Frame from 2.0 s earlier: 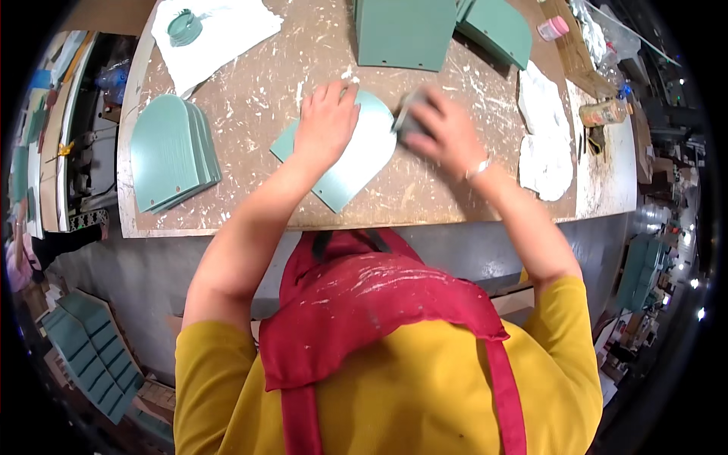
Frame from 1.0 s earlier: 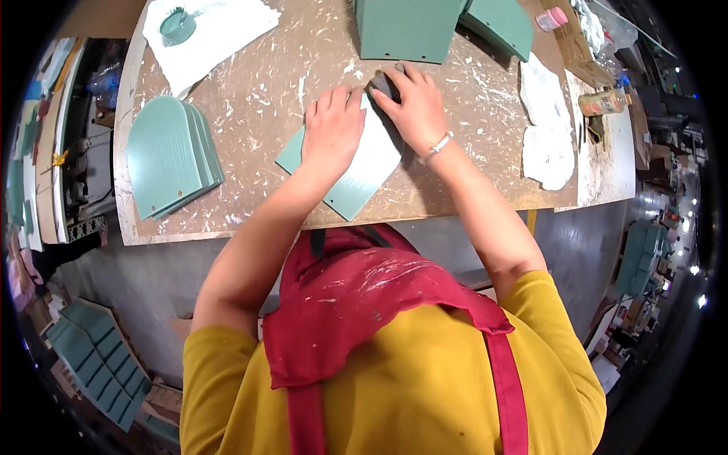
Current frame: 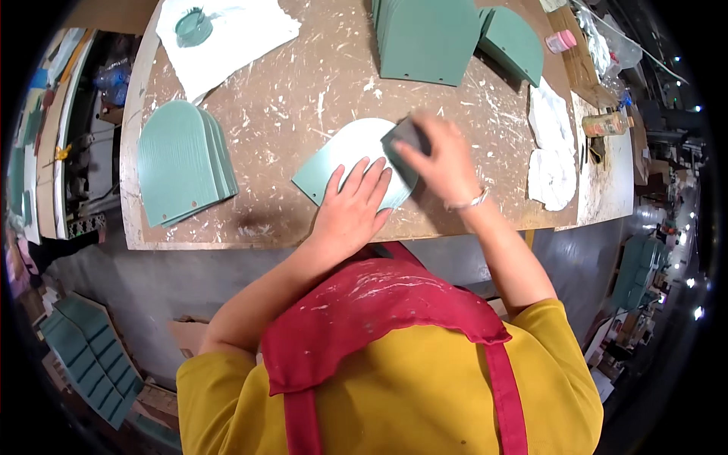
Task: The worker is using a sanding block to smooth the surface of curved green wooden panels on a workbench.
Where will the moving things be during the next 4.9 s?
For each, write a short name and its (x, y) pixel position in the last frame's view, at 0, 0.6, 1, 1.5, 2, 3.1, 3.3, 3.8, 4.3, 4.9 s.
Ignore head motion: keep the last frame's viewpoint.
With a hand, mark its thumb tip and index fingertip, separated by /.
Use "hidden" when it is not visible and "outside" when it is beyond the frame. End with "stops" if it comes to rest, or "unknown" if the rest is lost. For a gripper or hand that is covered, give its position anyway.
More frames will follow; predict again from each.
dark gray sanding block: (406, 141) (444, 114) (413, 126) (323, 163) (340, 138) (465, 152) (454, 165) (330, 198) (309, 191) (314, 211)
green arched wooden panel: (359, 173) (362, 174) (368, 176) (376, 175) (371, 178) (366, 179) (366, 181) (358, 174) (359, 161) (361, 162)
left hand: (384, 211)/(385, 173) (389, 226)/(393, 187) (395, 231)/(402, 190) (394, 239)/(400, 198) (398, 233)/(406, 191) (390, 224)/(400, 185) (397, 170)/(401, 131) (414, 188)/(406, 155) (414, 190)/(415, 159) (413, 190)/(413, 158)
right hand: (398, 150)/(416, 120) (427, 119)/(443, 104) (389, 135)/(407, 116) (324, 181)/(315, 142) (332, 171)/(321, 135) (452, 157)/(474, 138) (444, 179)/(460, 147) (366, 207)/(336, 201) (342, 192)/(316, 195) (341, 205)/(318, 206)

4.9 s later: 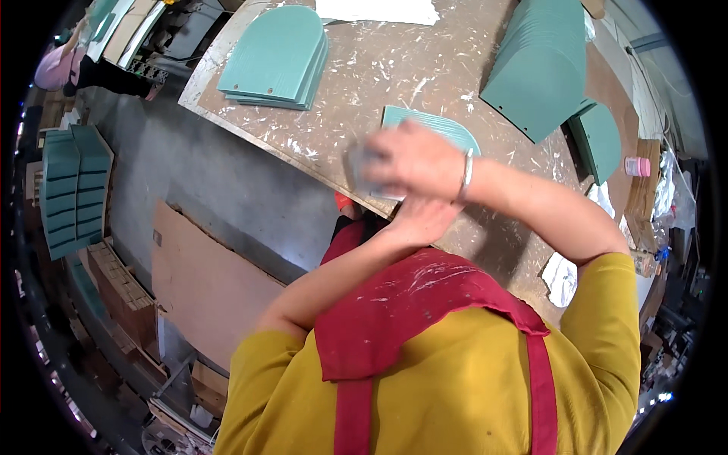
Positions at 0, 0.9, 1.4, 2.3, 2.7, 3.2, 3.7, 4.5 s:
dark gray sanding block: (366, 166) (477, 109) (382, 126) (380, 84) (405, 85) (424, 68) (501, 134) (491, 224)
left hand: (454, 207)/(470, 181) (450, 215)/(459, 176) (454, 223)/(462, 181) (461, 225)/(469, 181) (459, 226)/(472, 182) (460, 225)/(469, 180) (368, 163)/(352, 116) (438, 181)/(465, 153)
right hand: (392, 176)/(373, 164) (460, 116)/(460, 88) (388, 142)/(374, 122) (392, 110)/(380, 97) (405, 110)/(403, 75) (429, 81)/(429, 54) (506, 128)/(490, 115) (477, 233)/(506, 216)

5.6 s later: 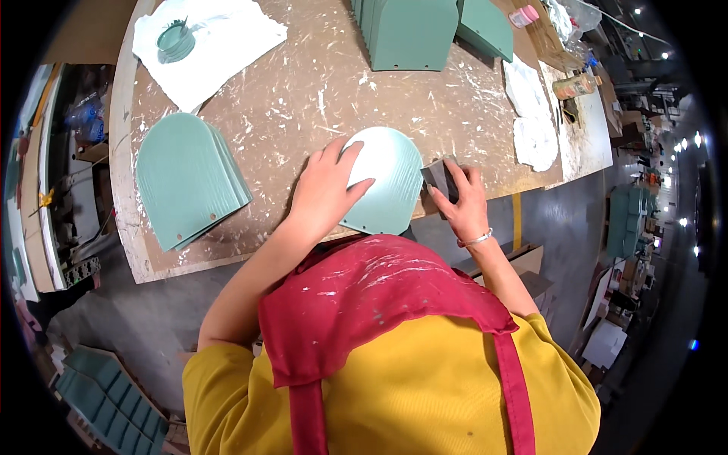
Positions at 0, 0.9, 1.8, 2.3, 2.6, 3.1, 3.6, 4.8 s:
dark gray sanding block: (441, 180) (456, 152) (464, 144) stops
green arched wooden panel: (377, 182) (371, 171) (348, 121) (289, 118) (305, 122) (254, 135) (282, 117) (320, 68)
green arched wooden panel: (184, 181) (184, 181) (184, 181) (184, 181) (184, 181) (184, 181) (162, 179) (211, 163)
left hand: (364, 182)/(357, 144) (343, 156)/(341, 142) (259, 118)/(268, 108) (266, 131)/(269, 117) (256, 127)/(256, 117) (145, 184)/(127, 180) (127, 191)/(135, 202) (198, 181)/(155, 148)
right hand: (433, 192)/(447, 161) (444, 161)/(464, 134) (409, 137)/(398, 123) (353, 197)/(335, 162) (382, 129)/(369, 111) (324, 151)/(312, 149) (342, 144)/(331, 139) (367, 121)/(361, 115)

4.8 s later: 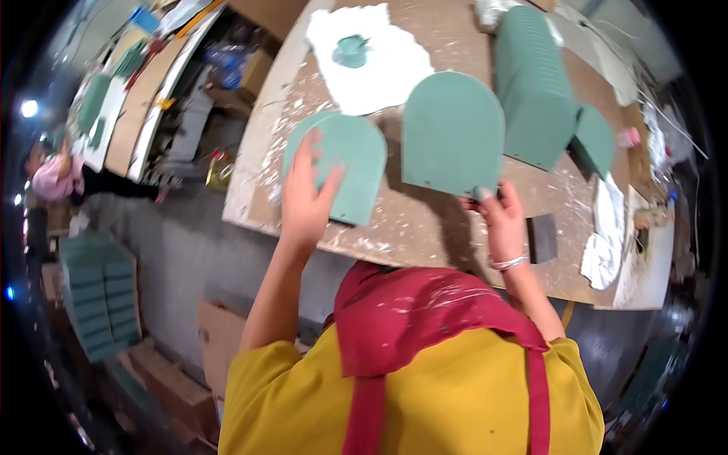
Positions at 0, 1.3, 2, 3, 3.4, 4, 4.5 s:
dark gray sanding block: (541, 238) (541, 238) (541, 238) (540, 236) (558, 200) (532, 165) (559, 165)
green arched wooden panel: (453, 135) (339, 176) (304, 170) (311, 165) stops
green arched wooden panel: (539, 130) (539, 130) (539, 130) (526, 127) (518, 168) (503, 191) (519, 200)
left hand: (327, 178)/(304, 135) (294, 161)/(281, 144) (265, 145)/(274, 135) (490, 123)/(476, 105) (480, 183)/(469, 156) (471, 203)/(468, 183) (486, 179)/(482, 162)
right hand: (473, 189)/(470, 183) (362, 189)/(375, 148) (323, 181)/(348, 147) (525, 244)/(544, 223) (537, 224)/(555, 194) (525, 182)/(538, 152) (528, 186)/(548, 152)

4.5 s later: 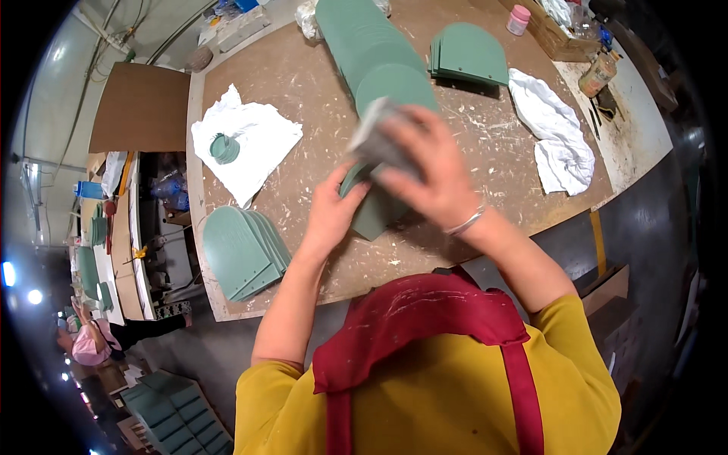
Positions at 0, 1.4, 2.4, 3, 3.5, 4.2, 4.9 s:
dark gray sanding block: (386, 139) (342, 165) (425, 154) (456, 162) (428, 185) (446, 231) (420, 196)
green arched wooden panel: (379, 197) (349, 213) (352, 217) (372, 232) (380, 238) stops
left hand: (366, 185)/(360, 168) (329, 224)/(319, 203) (327, 250)/(318, 232) (329, 237)/(329, 224) (345, 237)/(344, 224) (373, 224)/(365, 197) (395, 212)/(392, 186)
right hand: (391, 172)/(393, 124) (341, 202)/(329, 160) (413, 166)/(418, 137) (456, 172)/(461, 147) (425, 205)/(426, 178) (449, 246)/(454, 213) (424, 217)/(434, 188)

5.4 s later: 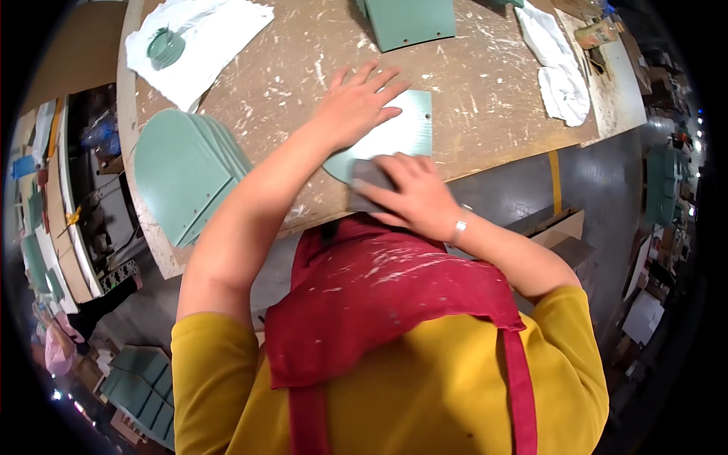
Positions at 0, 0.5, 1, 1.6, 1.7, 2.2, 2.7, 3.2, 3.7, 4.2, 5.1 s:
dark gray sanding block: (372, 185) (333, 181) (416, 185) (485, 180) (476, 175) (469, 146) (512, 120) (532, 116) (519, 82) (479, 67) (419, 96)
green arched wooden panel: (381, 136) (387, 138) (386, 135) (388, 133) (382, 131) (399, 152) (434, 135) (466, 152) (398, 120) (390, 118) (381, 136)
left hand: (394, 112)/(403, 82) (396, 110)/(405, 82) (397, 110)/(405, 80) (387, 123)/(392, 82) (372, 151)/(370, 101) (375, 204)/(377, 159) (415, 174)/(405, 136) (444, 177)/(425, 141) (370, 151)/(364, 128) (355, 136)/(347, 114) (390, 124)/(384, 87)
right hand: (390, 215)/(370, 184) (350, 206)/(322, 180) (412, 208)/(395, 176) (483, 180)/(489, 149) (476, 175)/(479, 143) (478, 149)/(472, 133) (532, 110)/(508, 97) (556, 102)/(514, 88) (540, 73)/(508, 58) (471, 73)/(480, 51) (417, 113)/(426, 84)

